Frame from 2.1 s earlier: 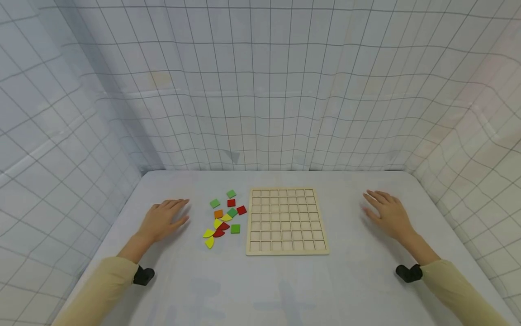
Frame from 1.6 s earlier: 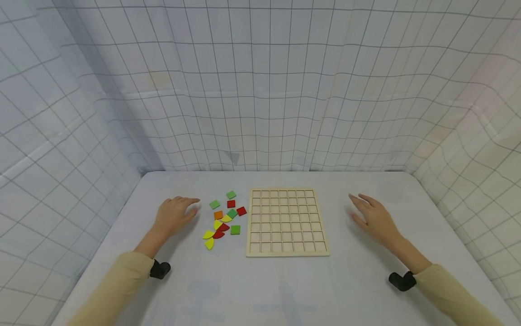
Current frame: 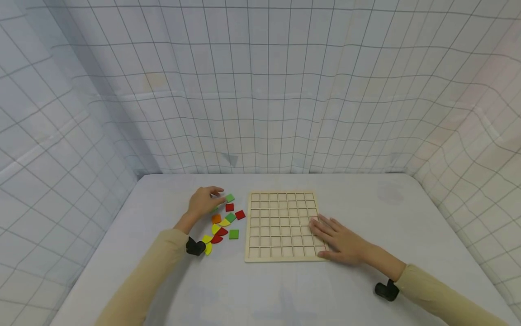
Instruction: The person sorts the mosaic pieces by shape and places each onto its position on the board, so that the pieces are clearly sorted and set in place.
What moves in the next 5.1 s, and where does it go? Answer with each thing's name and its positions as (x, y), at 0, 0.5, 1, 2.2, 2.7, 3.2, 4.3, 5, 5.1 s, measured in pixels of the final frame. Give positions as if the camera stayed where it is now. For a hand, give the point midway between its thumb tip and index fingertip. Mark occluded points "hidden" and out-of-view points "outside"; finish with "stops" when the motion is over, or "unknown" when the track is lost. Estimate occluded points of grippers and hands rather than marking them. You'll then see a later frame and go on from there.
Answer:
light green square tile: (230, 197) (230, 197) (230, 197) (230, 196) (233, 193) (244, 192) (273, 191) (291, 190) (294, 191)
left hand: (216, 195) (220, 196) (221, 197) (222, 197) (225, 195) (236, 194) (264, 192) (282, 191) (285, 191)

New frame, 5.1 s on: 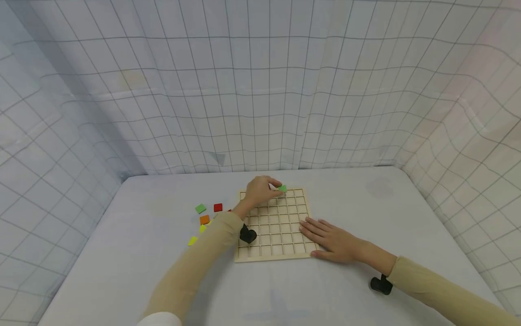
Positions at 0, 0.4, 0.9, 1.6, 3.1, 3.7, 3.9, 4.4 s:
light green square tile: (282, 188) (290, 190) (294, 191) (298, 192) stops
left hand: (274, 189) (282, 190) (285, 189) (289, 190) (292, 191) (290, 190) (287, 189) (276, 187)

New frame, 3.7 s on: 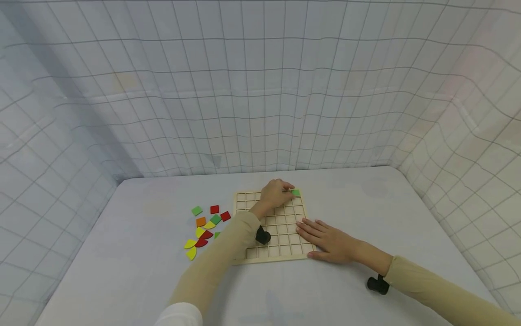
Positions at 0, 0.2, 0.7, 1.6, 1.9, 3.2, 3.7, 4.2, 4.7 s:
left hand: (287, 191) (284, 190) (273, 189) (248, 192) (233, 195) (187, 204) (182, 206) (184, 208) (185, 210)

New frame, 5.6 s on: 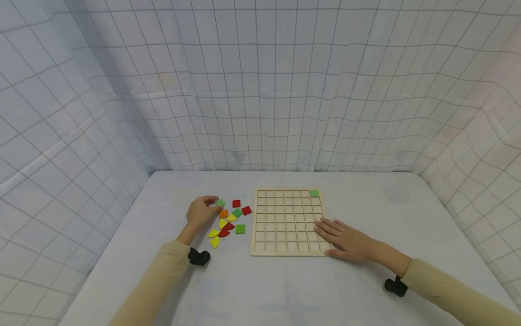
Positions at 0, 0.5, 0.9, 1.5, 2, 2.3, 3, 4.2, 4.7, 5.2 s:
light green square tile: (220, 203) (220, 203) (219, 203) (219, 203) (220, 200) (224, 198) (241, 193) (268, 194) (276, 193) (282, 193)
left hand: (212, 202) (211, 203) (210, 203) (210, 203) (212, 201) (216, 199) (233, 194) (261, 194) (267, 194) (274, 193)

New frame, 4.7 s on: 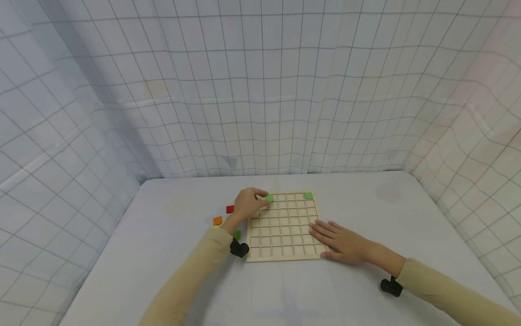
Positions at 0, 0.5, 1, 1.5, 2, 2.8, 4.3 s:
light green square tile: (269, 197) (276, 197) (282, 196) (290, 195) (296, 196) (299, 194) (301, 195)
left hand: (261, 198) (268, 197) (274, 197) (283, 195) (288, 195) stops

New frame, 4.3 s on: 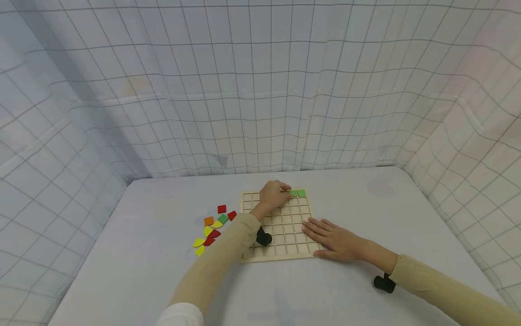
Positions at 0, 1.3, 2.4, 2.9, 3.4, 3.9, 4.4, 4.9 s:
left hand: (284, 192) (269, 191) (249, 192) (232, 194) (221, 199) (215, 204) (209, 205) (210, 206)

